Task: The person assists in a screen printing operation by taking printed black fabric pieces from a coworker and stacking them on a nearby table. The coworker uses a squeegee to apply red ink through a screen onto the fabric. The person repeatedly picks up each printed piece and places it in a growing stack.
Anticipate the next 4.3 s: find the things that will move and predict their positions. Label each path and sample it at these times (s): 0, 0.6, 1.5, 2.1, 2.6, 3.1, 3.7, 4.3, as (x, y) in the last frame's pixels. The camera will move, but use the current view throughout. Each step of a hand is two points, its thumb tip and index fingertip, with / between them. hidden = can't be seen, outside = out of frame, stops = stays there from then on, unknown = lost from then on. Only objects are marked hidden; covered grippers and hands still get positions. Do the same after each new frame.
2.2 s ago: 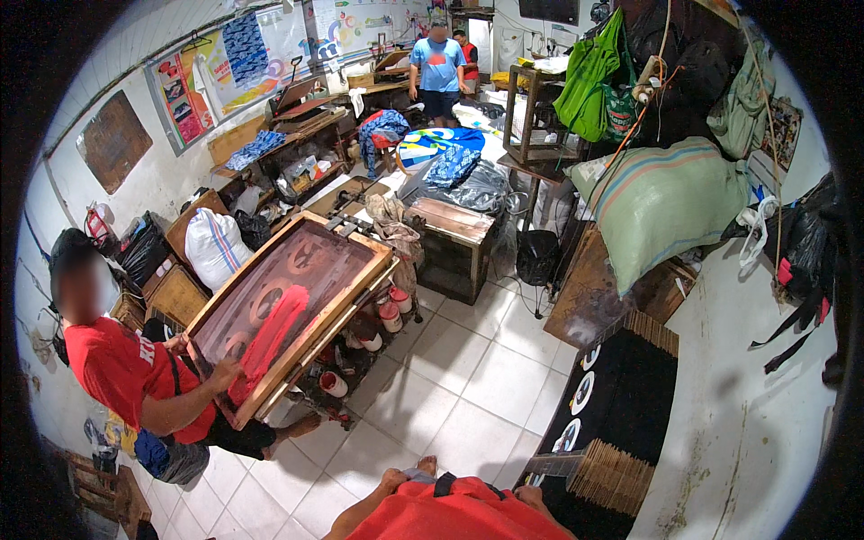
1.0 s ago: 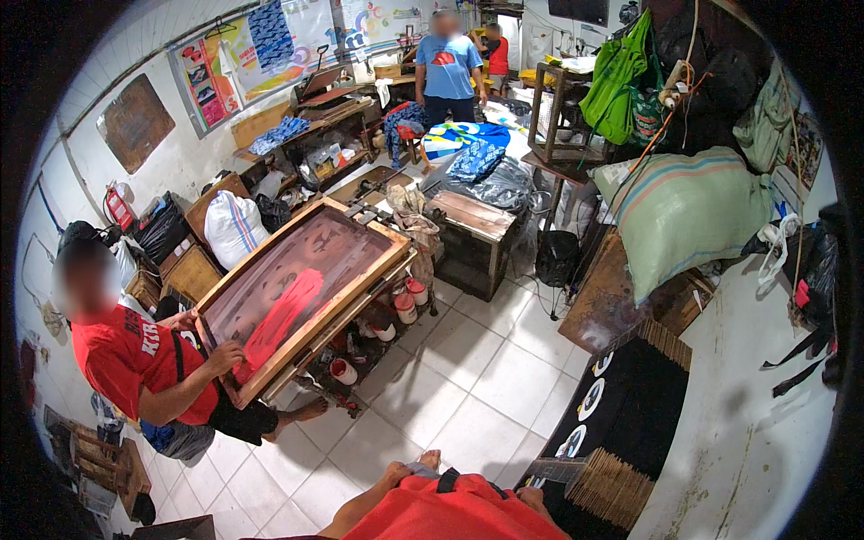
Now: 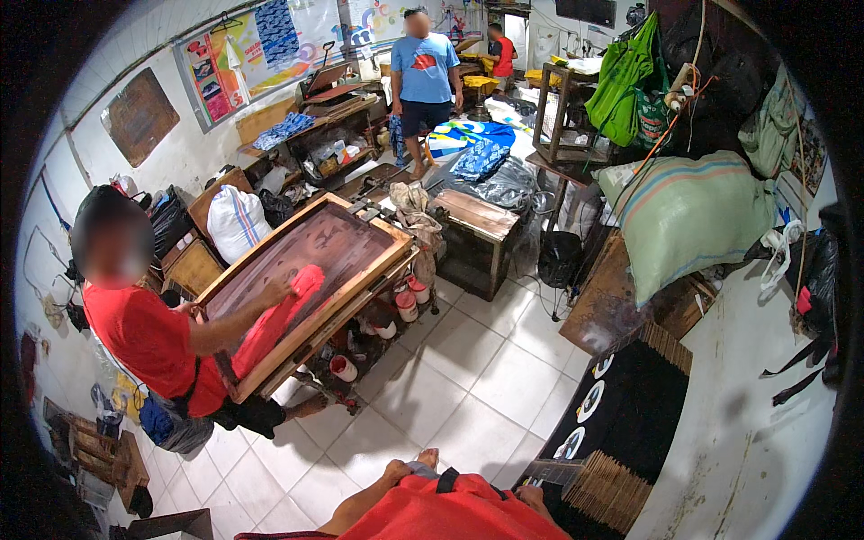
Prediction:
board with black cat-print fabric: hidden hidden (293, 283) (295, 283) (386, 368) (471, 375) (476, 395) (463, 403)
left hand: (413, 473)/(407, 472) (409, 471)/(406, 469) (259, 395)/(255, 396) (231, 392)/(235, 398) (253, 364)/(250, 359) (360, 183)/(353, 180) (454, 248)/(419, 228) (494, 411)/(507, 383)
right hand: (516, 496)/(516, 495) (514, 497)/(514, 497) (368, 369)/(371, 370) (337, 316)/(337, 315) (453, 472)/(459, 464) (497, 533)/(519, 514) (425, 538)/(439, 522) (500, 458)/(513, 451)

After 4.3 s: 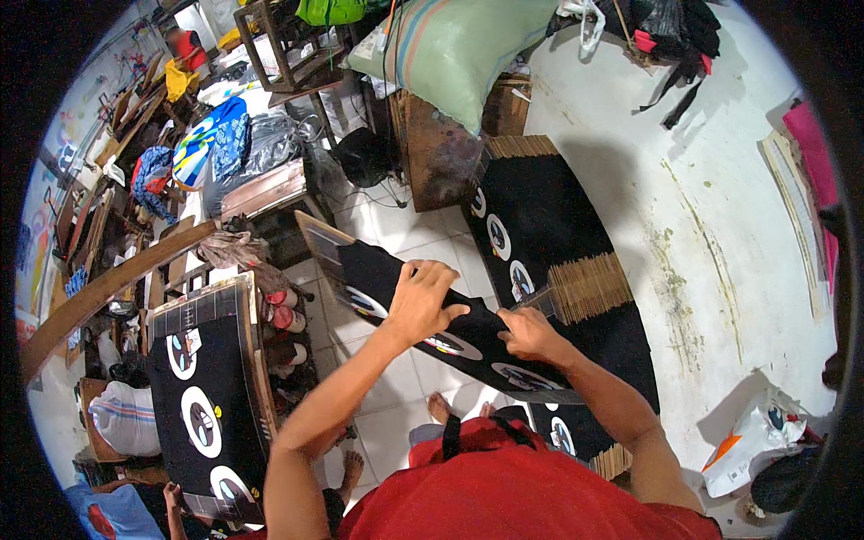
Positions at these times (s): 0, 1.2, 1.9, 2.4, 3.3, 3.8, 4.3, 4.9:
board with black cat-print fabric: (432, 332) (490, 226) (492, 225) (494, 217) (495, 231) stops
left hand: (467, 310)/(450, 281) (442, 407)/(441, 413) (406, 406)/(407, 412) (405, 395)/(405, 399) (369, 427)/(372, 429) (384, 418)/(384, 419) (430, 487)/(429, 489) (421, 464)/(419, 465)
right hand: (504, 336)/(506, 320) (514, 229)/(520, 224) (511, 231)/(516, 227) (508, 232)/(517, 223) (516, 397)/(519, 399) (521, 347)/(523, 348) (540, 299)/(542, 299) (541, 302)/(543, 299)

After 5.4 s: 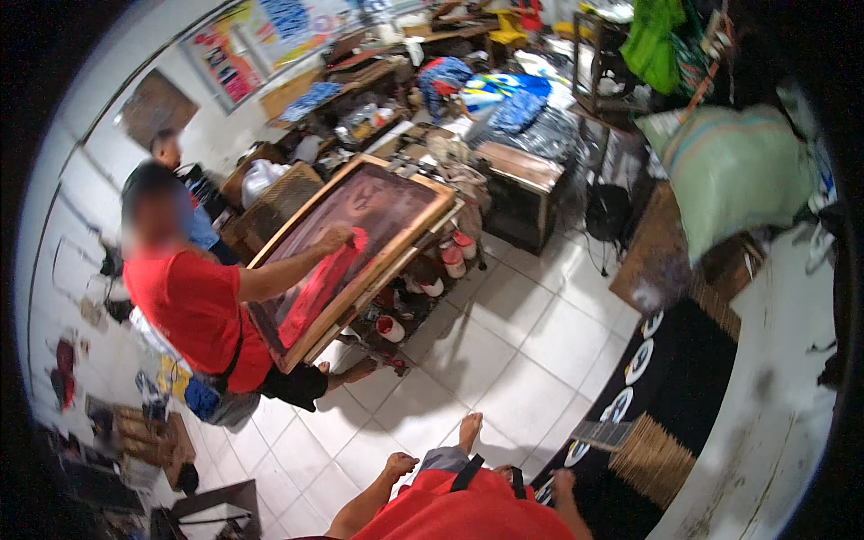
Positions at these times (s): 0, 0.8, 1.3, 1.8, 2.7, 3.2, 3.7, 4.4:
board with black cat-print fabric: hidden hidden hidden hidden hidden hidden (354, 281) (338, 250)
left hand: (418, 460)/(415, 464) (430, 458)/(428, 462) (433, 465)/(430, 464) (430, 463)/(427, 465) (401, 422)/(399, 427) (414, 400)/(412, 404) (342, 392)/(340, 391) (288, 362)/(289, 365)
right hand: (554, 474)/(555, 473) (562, 472)/(561, 472) (548, 491)/(551, 489) (546, 478)/(544, 473) (531, 441)/(530, 439) (530, 457)/(530, 457) (513, 423)/(511, 422) (368, 271)/(366, 271)

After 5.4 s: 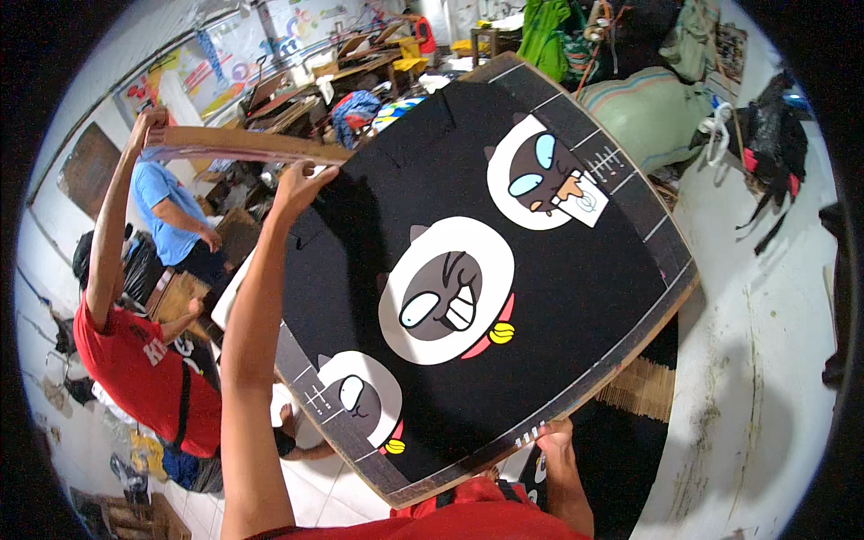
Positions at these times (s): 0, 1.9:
board with black cat-print fabric: (459, 290) (525, 483)
left hand: (335, 171)/(316, 172) (363, 505)/(357, 496)
right hand: (542, 427)/(547, 404) (526, 508)/(534, 507)

